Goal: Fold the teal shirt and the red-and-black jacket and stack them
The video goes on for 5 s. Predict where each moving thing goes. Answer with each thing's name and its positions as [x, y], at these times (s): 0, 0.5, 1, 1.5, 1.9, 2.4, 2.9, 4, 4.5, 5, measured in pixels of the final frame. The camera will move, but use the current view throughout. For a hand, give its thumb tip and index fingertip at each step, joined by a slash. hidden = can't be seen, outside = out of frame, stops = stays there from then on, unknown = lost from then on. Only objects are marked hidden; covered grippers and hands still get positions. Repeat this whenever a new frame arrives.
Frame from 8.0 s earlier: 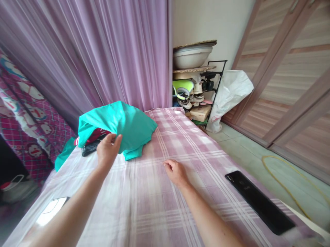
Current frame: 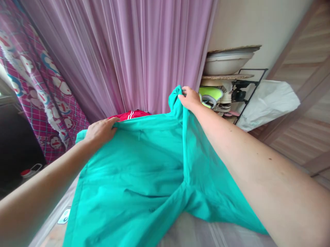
teal shirt: [160, 168] [158, 166] [154, 176] [161, 174] [164, 172] [162, 176] [163, 180] stops
left hand: [115, 128]/[117, 120] [138, 180]/[139, 171] outside/[140, 211] [107, 181]/[119, 173] [107, 186]/[106, 175] [95, 199]/[91, 197] [87, 215]/[83, 197] [75, 245]/[81, 217] outside/[86, 224] [72, 242]/[83, 213]
right hand: [178, 96]/[181, 90] [203, 154]/[202, 148] [222, 179]/[219, 168] [235, 175]/[228, 168] [238, 180]/[237, 171] [245, 181]/[240, 172] [241, 187]/[241, 175] [218, 192]/[217, 182] [219, 193]/[217, 182] [245, 196]/[238, 184]

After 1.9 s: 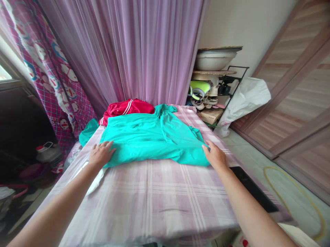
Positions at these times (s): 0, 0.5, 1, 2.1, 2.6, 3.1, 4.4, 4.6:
black smartphone: [252, 188] [252, 188] [252, 188] [252, 188] [252, 188] [252, 188] [159, 156] [154, 158]
left hand: [114, 149]/[112, 143] [107, 156]/[102, 157] [102, 165]/[97, 155] [96, 178]/[98, 167] [97, 182]/[101, 171] [94, 178]/[98, 165] [155, 167]/[151, 153] [158, 168]/[150, 153]
right hand: [205, 145]/[207, 141] [208, 145]/[208, 141] [207, 151]/[209, 145] [192, 155]/[193, 150] [193, 156]/[193, 150] [207, 154]/[206, 149] [157, 137]/[157, 139] unknown

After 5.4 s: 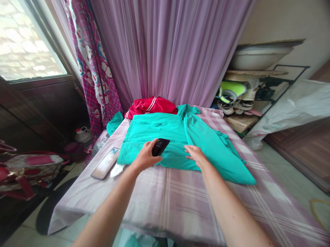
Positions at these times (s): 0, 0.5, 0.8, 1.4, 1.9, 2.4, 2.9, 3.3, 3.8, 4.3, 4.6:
black smartphone: [160, 147] [104, 153] [108, 149] [108, 143] [108, 144] [109, 145] [109, 145] hidden hidden hidden hidden
rose-gold smartphone: [106, 163] [106, 163] [106, 163] [106, 163] [106, 163] [109, 155] [109, 141] [110, 141] [106, 148] [102, 156] [99, 158]
left hand: [158, 156]/[157, 138] [106, 160]/[102, 146] [108, 156]/[107, 143] [112, 149]/[112, 143] [111, 154]/[108, 149] [112, 165]/[107, 154] [109, 147]/[105, 139] [112, 151]/[106, 141] [108, 157]/[102, 144] [104, 164]/[99, 153] [120, 164]/[120, 159]

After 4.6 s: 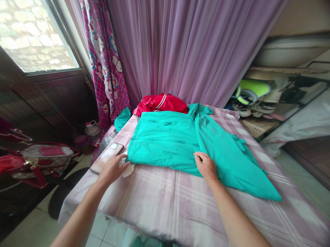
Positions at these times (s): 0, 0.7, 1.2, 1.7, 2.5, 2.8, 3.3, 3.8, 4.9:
teal shirt: [190, 142] [190, 142] [190, 142] [190, 142] [190, 142] [190, 142] [190, 142] [188, 144] [187, 155]
white tissue: [128, 169] [122, 166] [112, 167] [105, 171] [94, 176] [91, 177] [80, 182] [80, 182] hidden
left hand: [127, 162]/[128, 156] [118, 165]/[121, 162] [115, 153]/[115, 155] [100, 153]/[102, 153] [94, 158]/[92, 155] [95, 159]/[90, 155] [112, 162]/[107, 152] [146, 144]/[144, 138] unknown
right hand: [196, 155]/[192, 155] [196, 155]/[192, 155] [196, 155]/[191, 155] [196, 156]/[191, 156] [196, 156]/[191, 156] [196, 156]/[192, 156] [196, 156]/[191, 156] [224, 155]/[224, 151] [254, 155]/[263, 160]

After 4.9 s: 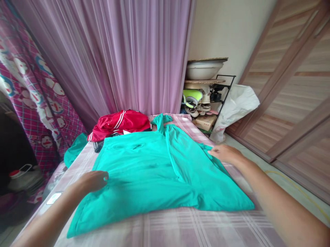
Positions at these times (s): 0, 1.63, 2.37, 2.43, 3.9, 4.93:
right hand: [206, 152]/[212, 154] [184, 129]/[185, 125] [187, 164]/[183, 153] [185, 170]/[178, 162] unknown

